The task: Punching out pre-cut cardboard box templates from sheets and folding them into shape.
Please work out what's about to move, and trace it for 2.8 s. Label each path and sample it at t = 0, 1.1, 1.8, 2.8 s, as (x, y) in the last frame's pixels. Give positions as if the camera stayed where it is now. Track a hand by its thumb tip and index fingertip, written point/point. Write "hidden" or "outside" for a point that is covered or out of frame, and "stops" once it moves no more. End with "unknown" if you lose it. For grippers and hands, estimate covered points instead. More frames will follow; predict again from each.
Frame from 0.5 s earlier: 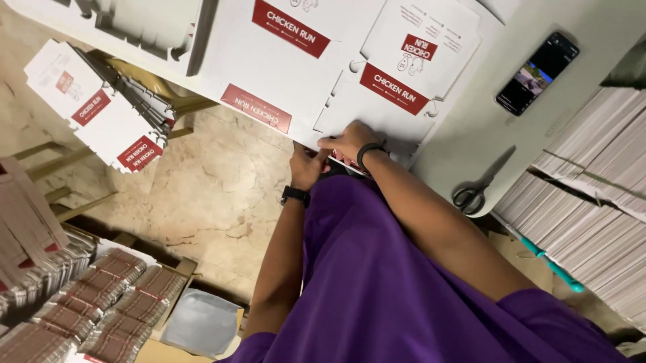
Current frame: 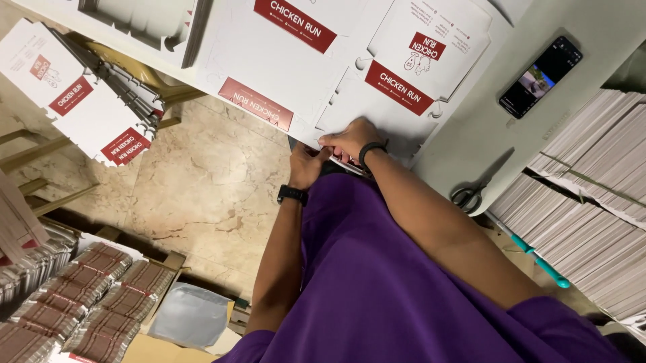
white Chicken Run pre-cut cardboard sheets: (349, 48) (350, 48) (367, 37) (375, 47)
left hand: (332, 146)/(320, 142) (299, 124)/(298, 144) (316, 119)/(307, 155) (379, 175)/(382, 153)
right hand: (319, 140)/(335, 153) (321, 135)/(341, 151) (338, 150)/(354, 153) (402, 179)/(404, 181)

